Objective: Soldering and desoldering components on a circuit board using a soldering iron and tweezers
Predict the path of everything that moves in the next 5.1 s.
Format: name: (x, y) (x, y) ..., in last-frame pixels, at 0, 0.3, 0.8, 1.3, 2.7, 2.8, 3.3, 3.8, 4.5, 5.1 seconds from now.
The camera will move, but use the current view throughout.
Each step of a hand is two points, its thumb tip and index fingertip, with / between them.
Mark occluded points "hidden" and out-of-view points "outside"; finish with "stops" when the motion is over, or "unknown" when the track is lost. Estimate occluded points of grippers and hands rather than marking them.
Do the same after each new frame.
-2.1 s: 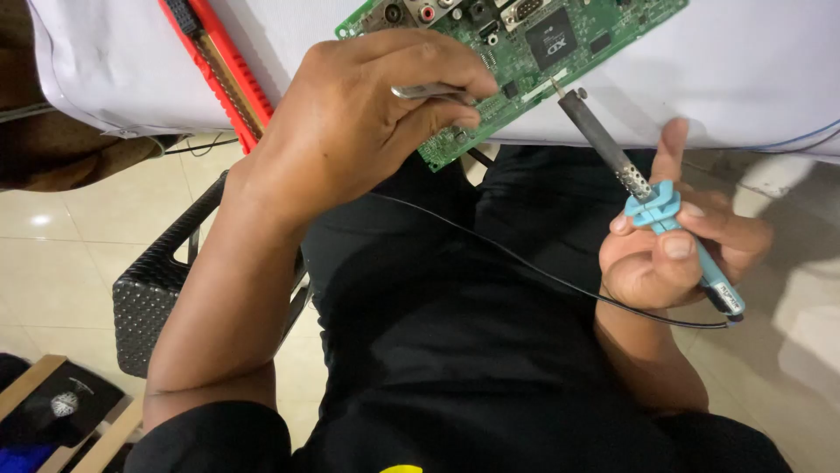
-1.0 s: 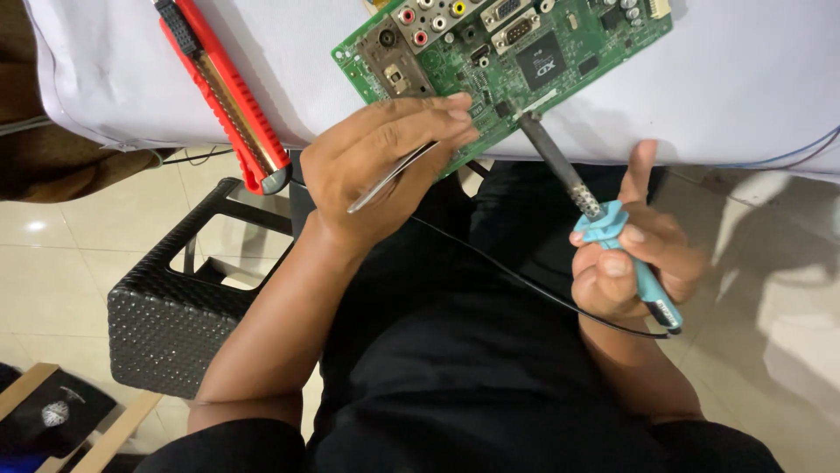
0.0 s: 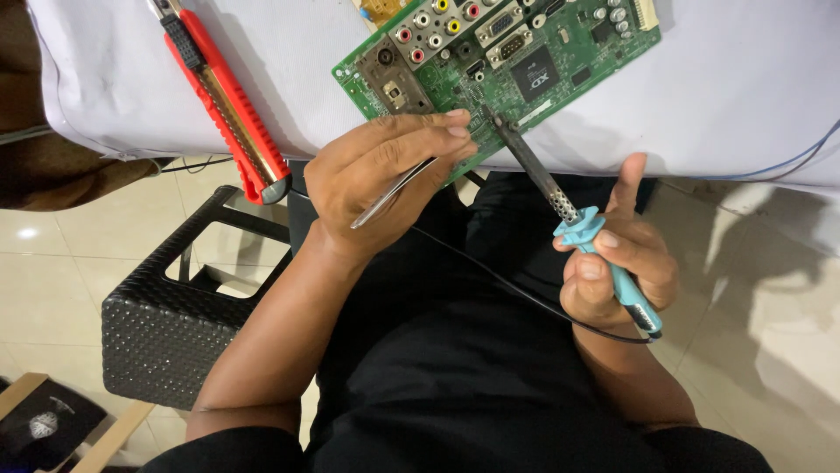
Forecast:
blue soldering iron: (572, 222) (573, 222) (591, 241) (560, 278) (570, 271) (604, 271) (594, 220) (584, 219) stops
metal tweezers: (394, 192) (393, 193) (402, 192) (403, 197) (393, 194) (380, 195) (378, 204) stops
right hand: (600, 260)/(602, 247) (600, 260)/(601, 248) (613, 284)/(619, 269) (580, 296)/(579, 287) (599, 295)/(595, 280) (637, 313)/(649, 296) (624, 259)/(626, 233) (612, 256)/(613, 234) stops

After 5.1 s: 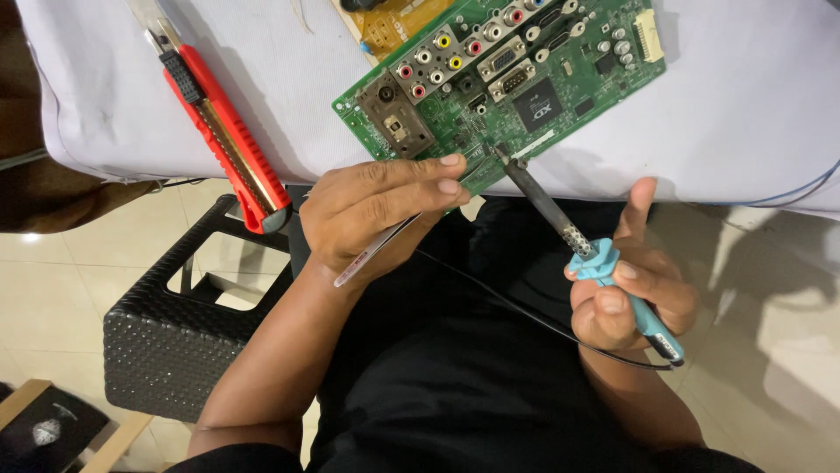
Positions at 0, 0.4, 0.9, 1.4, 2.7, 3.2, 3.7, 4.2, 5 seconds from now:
blue soldering iron: (587, 255) (586, 256) (584, 256) (591, 258) (587, 259) (588, 259) (609, 263) (605, 350) (623, 268)
metal tweezers: (378, 248) (377, 248) (371, 248) (373, 245) (373, 248) (374, 247) (375, 245) (416, 225) (478, 224)
left hand: (462, 188)/(454, 192) (463, 187)/(456, 193) (462, 196)/(452, 197) (467, 197)/(453, 195) (466, 203)/(453, 198) (466, 199)/(451, 197) (466, 196)/(451, 193) (474, 184)/(465, 174) (473, 183)/(472, 163)
right hand: (618, 294)/(618, 276) (618, 294)/(618, 280) (615, 292)/(617, 281) (621, 298)/(625, 283) (620, 300)/(620, 284) (621, 299)/(625, 280) (643, 301)/(647, 286) (639, 397)/(646, 378) (655, 305)/(660, 285)

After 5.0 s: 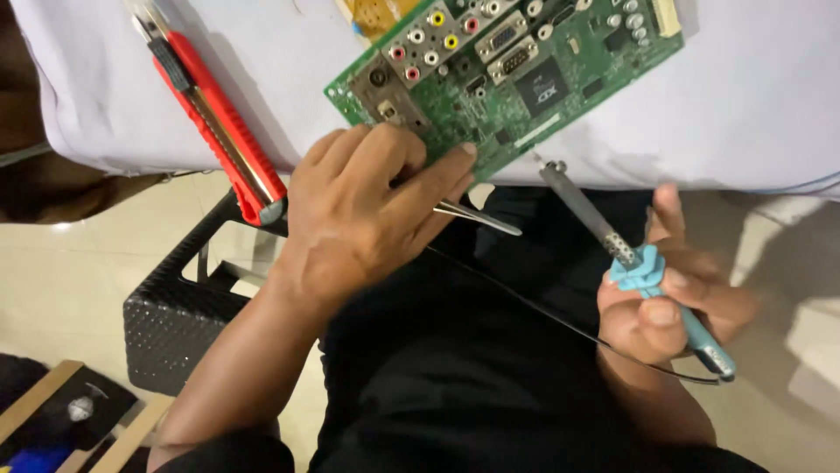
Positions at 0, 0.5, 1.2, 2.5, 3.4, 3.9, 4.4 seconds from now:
blue soldering iron: (630, 261) (599, 247) (621, 246) (730, 429) (674, 368) (679, 344) (744, 252)
metal tweezers: (472, 215) (473, 212) (496, 171) (464, 355) (466, 316) (468, 305) (482, 310)
small black chip: hidden hidden hidden (547, 430) (540, 404) (544, 391) (593, 337)
left hand: (468, 173)/(465, 151) (452, 166)/(472, 144) (473, 132)/(469, 125) (524, 423)/(531, 402) (531, 407)/(526, 382) (536, 390)/(504, 380) (538, 394)/(560, 375)
right hand: (664, 302)/(669, 280) (636, 279)/(627, 267) (656, 290)/(654, 263) (573, 441)/outside (554, 415)/(664, 463) (557, 399)/(669, 439) (603, 346)/(748, 347)

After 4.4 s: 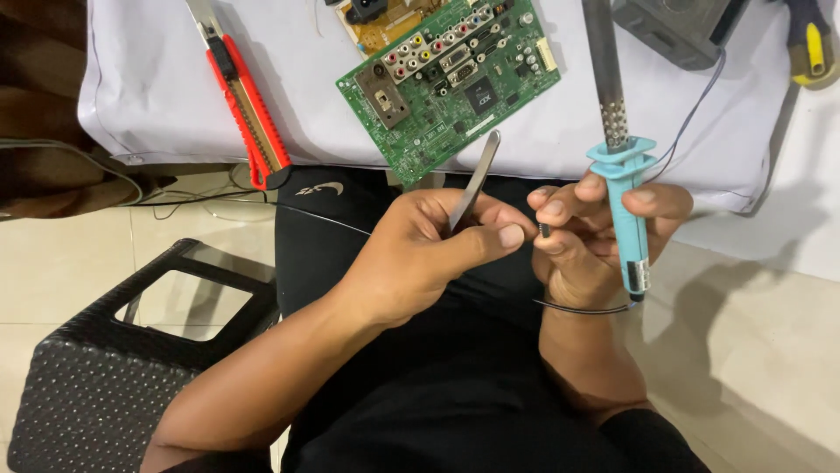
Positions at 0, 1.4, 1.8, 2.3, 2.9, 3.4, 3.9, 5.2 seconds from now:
blue soldering iron: (617, 142) (619, 151) (659, 276) (615, 276) (603, 269) (601, 269) (613, 269) (604, 275)
metal tweezers: (474, 184) (464, 172) (395, 130) (403, 123) (417, 123) (417, 128) (417, 131) (426, 144)
small black chip: (545, 230) (523, 217) (469, 153) (485, 147) (498, 152) (500, 155) (498, 155) (507, 165)
left hand: (517, 234)/(528, 229) (514, 216)/(507, 223) (459, 154)/(458, 156) (473, 149)/(471, 154) (485, 158)/(482, 163) (488, 161)/(484, 169) (485, 161)/(484, 162) (497, 170)/(492, 182)
right hand: (552, 239)/(632, 201) (534, 228)/(610, 216) (679, 374)/(673, 328) (634, 316)/(660, 305) (631, 305)/(645, 292) (630, 307)/(644, 290) (645, 307)/(653, 291) (635, 313)/(650, 299)

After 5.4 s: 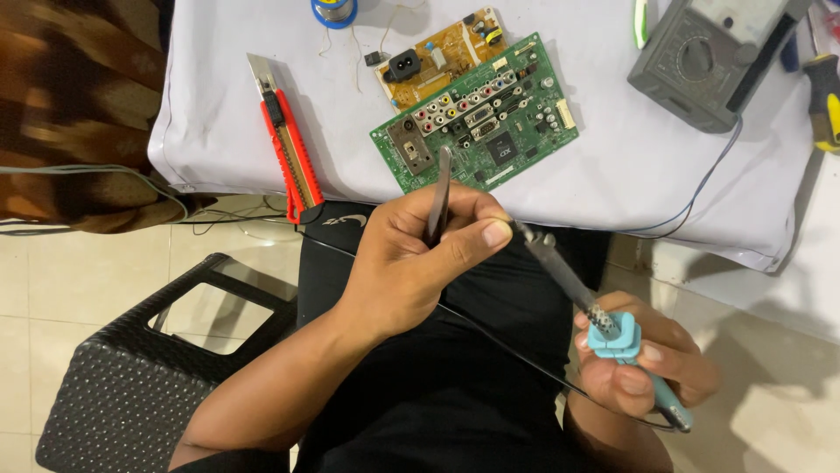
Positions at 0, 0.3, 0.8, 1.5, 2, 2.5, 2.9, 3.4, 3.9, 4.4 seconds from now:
blue soldering iron: (606, 327) (612, 329) (639, 234) (655, 279) (650, 296) (637, 308) (615, 294) (650, 256) (636, 278) (627, 293)
metal tweezers: (440, 200) (440, 199) (494, 234) (479, 274) (468, 291) (447, 303) (473, 312) (457, 298) (462, 297) (469, 291)
small black chip: (512, 225) (515, 226) (546, 288) (542, 330) (535, 347) (518, 356) (510, 348) (535, 330) (532, 345) (519, 339)
left hand: (501, 229)/(498, 235) (501, 229)/(496, 234) (532, 286)/(531, 283) (528, 325)/(527, 328) (523, 344)/(520, 347) (505, 357)/(511, 342) (497, 340)/(487, 348) (503, 346)/(505, 347) (512, 351)/(510, 350) (507, 334)/(493, 343)
right hand: (639, 368)/(651, 358) (645, 375)/(655, 358) (550, 301)/(628, 297) (545, 336)/(641, 340) (541, 358)/(641, 361) (531, 366)/(624, 374) (513, 358)/(599, 354) (618, 324)/(592, 295) (540, 354)/(630, 338) (531, 348)/(610, 351)

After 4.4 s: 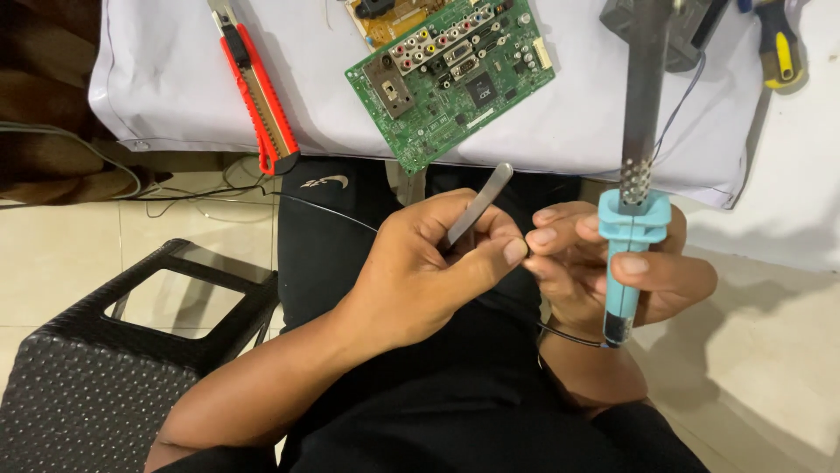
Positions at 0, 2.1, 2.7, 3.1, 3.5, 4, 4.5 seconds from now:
blue soldering iron: (634, 192) (658, 284) (606, 296) stops
metal tweezers: (476, 208) (405, 247) (404, 255) (419, 265) (427, 273) stops
small black chip: (529, 252) (473, 189) (483, 188) (494, 190) (499, 192) stops
left hand: (519, 244)/(503, 259) (472, 198)/(464, 185) (480, 199)/(470, 183) (489, 201)/(480, 185) (490, 205)/(483, 188) (494, 204)/(488, 189) (497, 205)/(491, 190)
right hand: (539, 263)/(620, 250) (672, 354)/(659, 312) (643, 342)/(652, 315) (635, 333)/(647, 314) (637, 326)/(623, 313) (643, 337)/(654, 316) (641, 335)/(651, 319)

